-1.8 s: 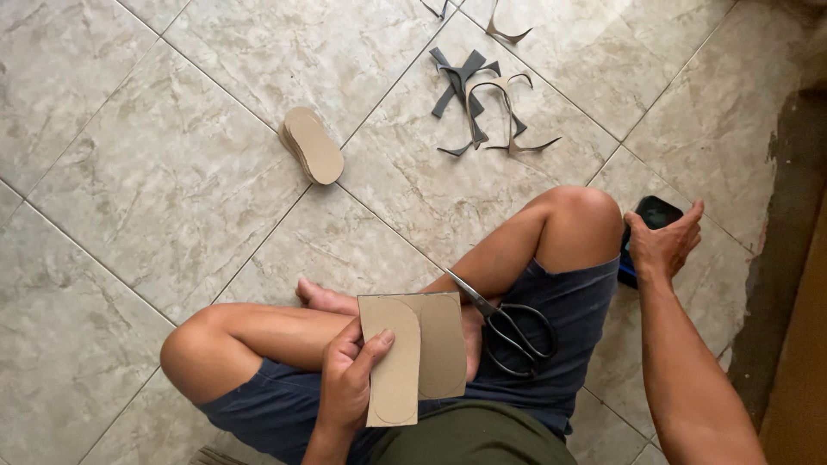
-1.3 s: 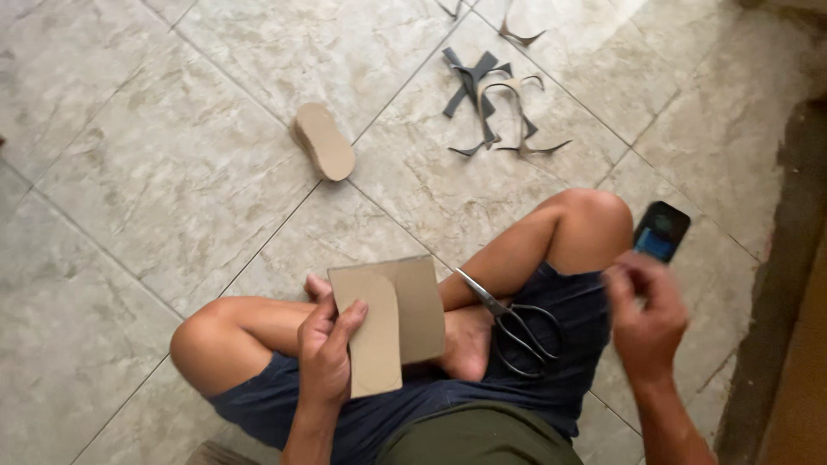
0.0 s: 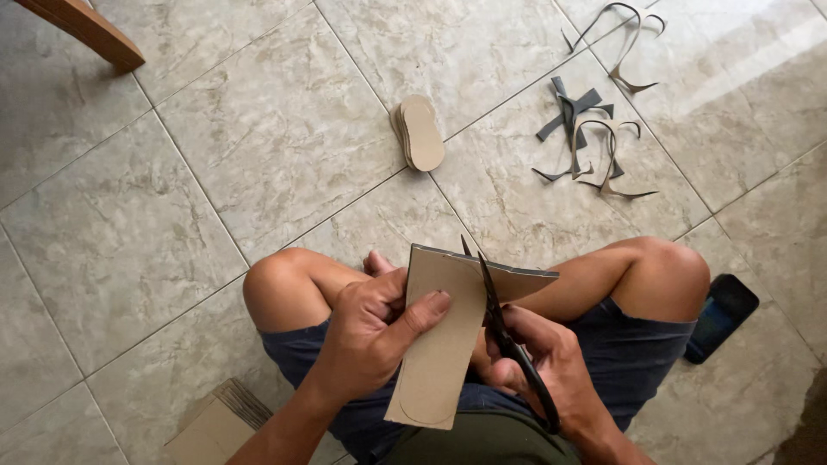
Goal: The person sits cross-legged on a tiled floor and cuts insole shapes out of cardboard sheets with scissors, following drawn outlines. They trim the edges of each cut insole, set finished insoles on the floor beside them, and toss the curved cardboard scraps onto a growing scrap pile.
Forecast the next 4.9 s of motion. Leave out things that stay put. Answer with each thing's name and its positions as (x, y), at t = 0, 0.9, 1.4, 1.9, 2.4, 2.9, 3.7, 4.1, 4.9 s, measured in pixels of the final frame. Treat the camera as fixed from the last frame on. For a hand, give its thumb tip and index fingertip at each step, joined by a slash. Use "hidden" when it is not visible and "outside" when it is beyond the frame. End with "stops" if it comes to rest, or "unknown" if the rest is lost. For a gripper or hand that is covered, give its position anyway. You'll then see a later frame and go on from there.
black scissors: (507, 341) (548, 372) (549, 372) (556, 377) (567, 385) (573, 390) (581, 400) (573, 402) (592, 414)
tan cardboard insole with dark backing: (439, 338) (462, 372) (439, 329) (455, 347) (462, 358) (469, 358) (474, 349) (470, 311) (506, 330)
cardboard sheet with drawn insole outline: (519, 282) (569, 327) (551, 318) (516, 299) (478, 279) (501, 277) (513, 294) (521, 276) (548, 281)
left hand: (442, 302)/(453, 298) (478, 331)/(492, 321) (505, 331)/(489, 310) (491, 346)/(439, 286) (503, 351)/(435, 292) (507, 345)/(508, 333) (521, 355)/(518, 359) (497, 321)/(497, 328) (512, 334)/(510, 350)
right hand: (495, 369)/(489, 346) (558, 423)/(528, 375) (544, 409)/(518, 360) (556, 414)/(529, 380) (576, 419)/(532, 368) (583, 429)/(547, 388) (604, 447)/(546, 386) (584, 455)/(542, 397) (615, 460)/(556, 394)

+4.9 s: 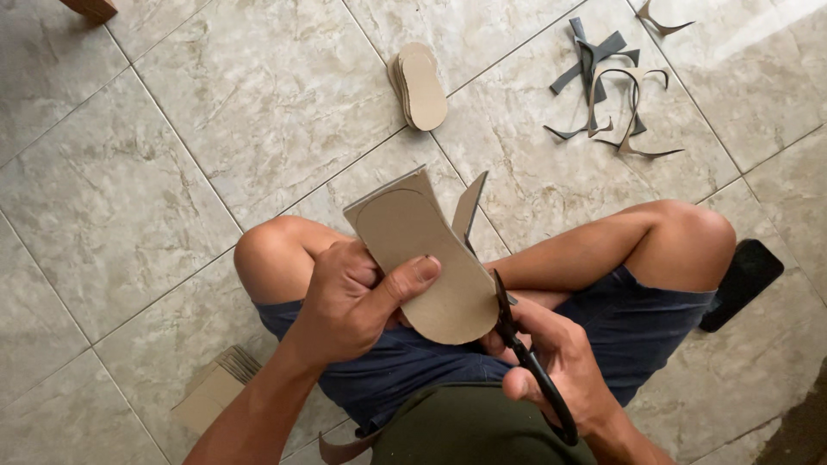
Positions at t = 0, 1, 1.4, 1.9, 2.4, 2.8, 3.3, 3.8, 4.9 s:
black scissors: (522, 351) (534, 355) (551, 381) (560, 385) (549, 376) (533, 357) (529, 355) (527, 354) (521, 343)
tan cardboard insole with dark backing: (424, 261) (469, 297) (483, 312) (499, 337) (495, 356) (483, 364) (468, 371) (449, 374) (414, 309)
cardboard sheet with drawn insole outline: (469, 209) (514, 237) (533, 248) (512, 222) (471, 251) (502, 229) (470, 252) (498, 255) (444, 234)
left hand: (427, 264)/(430, 282) (469, 287)/(479, 283) (477, 293)/(489, 284) (477, 293)/(487, 270) (473, 302)/(487, 281) (474, 308)/(493, 294) (472, 318)/(492, 308) (473, 320)/(487, 324) (450, 293)/(463, 287)
right hand: (524, 389)/(490, 333) (503, 362)/(497, 325) (511, 366)/(511, 347) (503, 365)/(503, 337) (492, 370)/(495, 352) (497, 359)/(495, 340) (502, 373)/(497, 349) (505, 378)/(495, 348) (511, 371)/(479, 327)

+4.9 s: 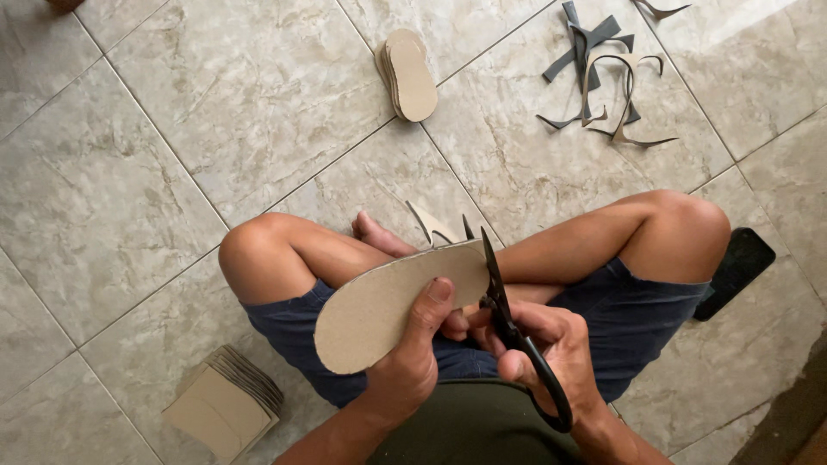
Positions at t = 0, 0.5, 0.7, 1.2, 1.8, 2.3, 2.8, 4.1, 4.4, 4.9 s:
black scissors: (512, 336) (512, 339) (515, 336) (511, 341) (515, 352) (528, 330) (549, 308) (494, 256) (507, 280) (507, 284)
tan cardboard insole with dark backing: (401, 304) (396, 301) (397, 297) (385, 278) (387, 271) (397, 264) (476, 289) (386, 71) stops
cardboard sheet with drawn insole outline: (432, 225) (458, 218) (469, 223) (435, 221) (462, 226) (456, 199) (440, 197) (438, 185) (419, 202) (416, 204)
left hand: (438, 286)/(452, 280) (439, 287)/(444, 295) (442, 290)/(446, 298) (431, 289)/(420, 306) (429, 292)/(430, 294) (437, 274)/(438, 279) (448, 284)/(474, 268) (439, 208)/(431, 168) (426, 207)/(421, 196) (421, 210)/(419, 202)
right hand: (502, 366)/(469, 320) (505, 370)/(478, 331) (507, 365)/(490, 339) (500, 375)/(471, 331) (504, 387)/(483, 348) (506, 357)/(501, 340) (502, 326)/(503, 302) (479, 279)/(509, 270) (507, 307)/(523, 279) (670, 269)/(758, 290)

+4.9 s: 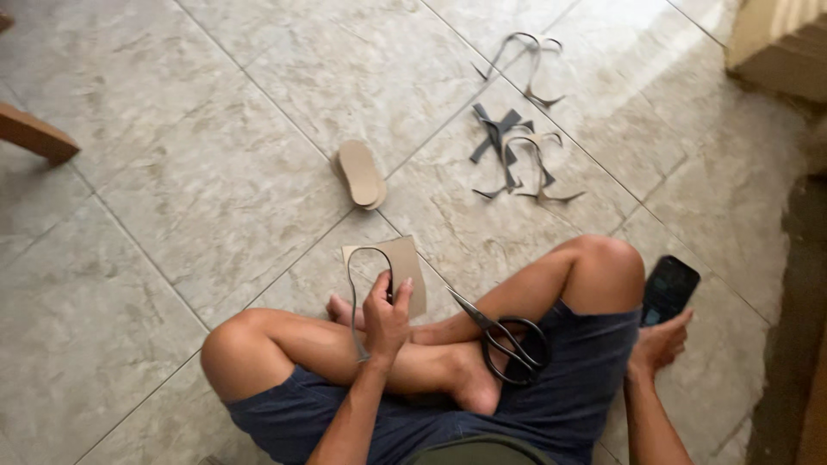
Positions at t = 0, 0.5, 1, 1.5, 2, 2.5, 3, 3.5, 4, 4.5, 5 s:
black scissors: (498, 336) (498, 336) (498, 336) (491, 328) (431, 310) (440, 326) (470, 332) (434, 330) (402, 359) (441, 374) (445, 370)
cardboard sheet with drawn insole outline: (402, 275) (388, 301) (373, 302) (360, 303) (332, 327) (370, 337) (414, 349) (336, 338) (335, 372) (371, 383) (379, 398)
left hand: (407, 280)/(404, 273) (391, 305)/(395, 295) (377, 305)/(374, 294) (355, 305)/(355, 290) (323, 317)/(324, 299) (357, 321)/(363, 303) (398, 313)/(394, 308) (300, 299)/(316, 287) (320, 320)/(335, 334) (352, 326)/(364, 332) (373, 336)/(390, 329)
right hand: (632, 295)/(707, 300) (617, 329)/(661, 322) (630, 332)/(652, 325) (511, 359)/(514, 326) (432, 339)/(428, 324) (441, 341)/(423, 342) (445, 354)/(447, 348) (438, 356)/(433, 351) (396, 373)/(383, 319) (419, 374)/(424, 360) (430, 389)/(419, 359)

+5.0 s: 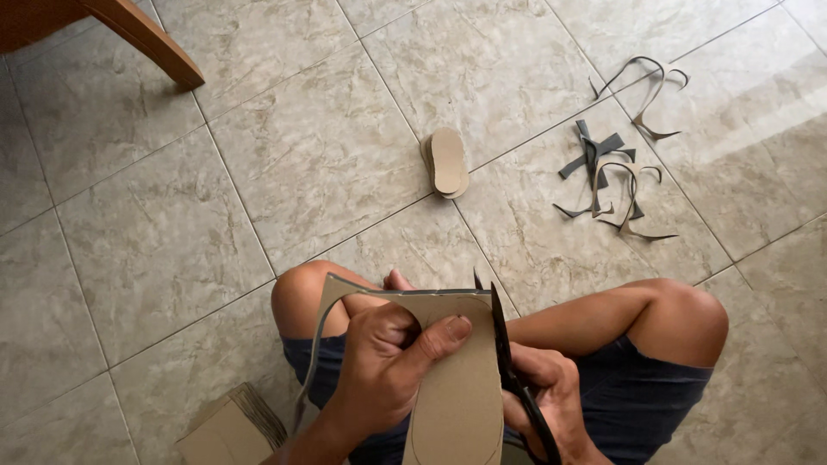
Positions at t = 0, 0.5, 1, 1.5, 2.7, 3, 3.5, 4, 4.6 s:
black scissors: (513, 377) (519, 376) (519, 374) (517, 362) (516, 352) (521, 350) (517, 357) (510, 362) (516, 365)
cardboard sheet with drawn insole outline: (456, 385) (443, 387) (429, 383) (399, 339) (407, 314) (412, 309) (408, 292) (412, 282) (434, 284)
left hand: (459, 324)/(473, 323) (460, 330)/(473, 330) (465, 337)/(443, 355) (441, 281)/(452, 279) (456, 307)/(459, 325) (461, 312)/(459, 330) (451, 318)/(446, 330) (445, 314)/(436, 325) (439, 298)/(444, 318)
right hand: (484, 390)/(478, 357) (485, 393)/(479, 369) (493, 398)/(481, 368) (498, 390)/(483, 362) (508, 388)/(483, 354) (510, 387)/(491, 366) (510, 398)/(483, 365) (511, 412)/(486, 378) (509, 416)/(489, 380)

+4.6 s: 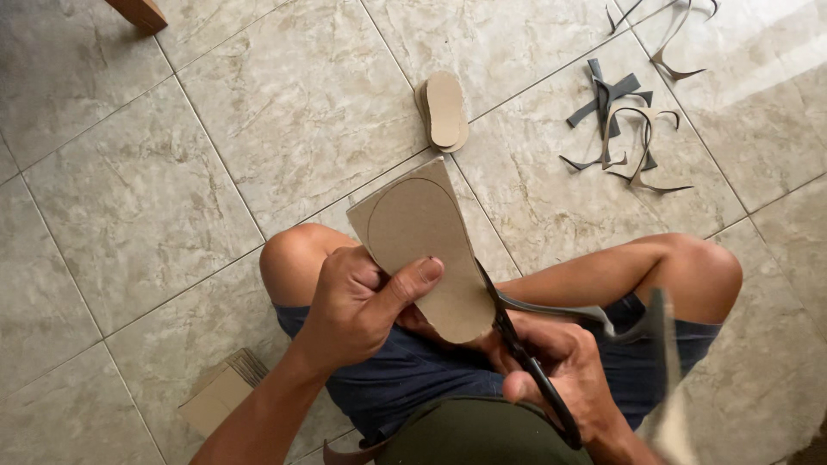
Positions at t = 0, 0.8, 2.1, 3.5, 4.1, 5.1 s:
black scissors: (519, 351) (536, 362) (531, 356) (539, 342) (532, 343) (532, 354)
cardboard sheet with drawn insole outline: (426, 252) (465, 289) (482, 344) (441, 306) (426, 302) (425, 302)
left hand: (431, 267)/(438, 288) (468, 302)/(472, 331) (473, 314)/(487, 294) (446, 261)/(467, 274) (460, 292)/(477, 281) (461, 306)/(461, 315)
right hand: (508, 389)/(487, 348) (500, 364)/(494, 335) (504, 358)/(495, 329) (517, 365)/(501, 335) (522, 366)/(485, 328) (530, 382)/(495, 344)

